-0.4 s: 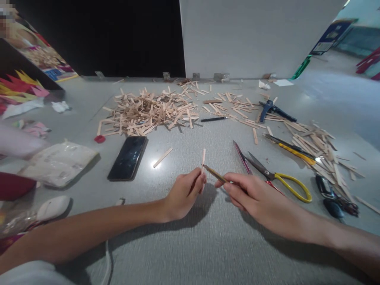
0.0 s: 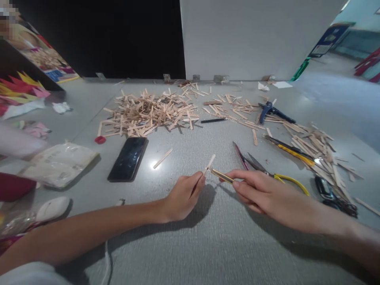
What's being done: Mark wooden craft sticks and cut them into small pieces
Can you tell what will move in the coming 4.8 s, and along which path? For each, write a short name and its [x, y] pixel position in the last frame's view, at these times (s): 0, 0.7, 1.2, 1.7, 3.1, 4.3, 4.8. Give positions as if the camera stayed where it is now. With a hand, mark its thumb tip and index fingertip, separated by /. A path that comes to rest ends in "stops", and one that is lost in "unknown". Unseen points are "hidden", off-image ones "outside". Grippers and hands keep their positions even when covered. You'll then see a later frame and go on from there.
wooden craft stick: [209, 165] [211, 168] [210, 168] [209, 161] [196, 153] [213, 167] [211, 165]
slim yellow utility knife: [226, 178] [220, 181] [216, 184] [222, 172] [217, 182] [214, 182] [210, 181]
left hand: [203, 176]/[199, 190] [194, 183]/[199, 187] [198, 180]/[199, 186] [205, 172]/[206, 170] [199, 160]/[198, 175] [202, 176]/[203, 187] [201, 177]/[202, 188]
right hand: [225, 183]/[226, 193] [209, 193]/[224, 201] [211, 186]/[220, 199] [225, 179]/[229, 188] [218, 177]/[217, 191] [207, 185]/[216, 196] [204, 183]/[213, 194]

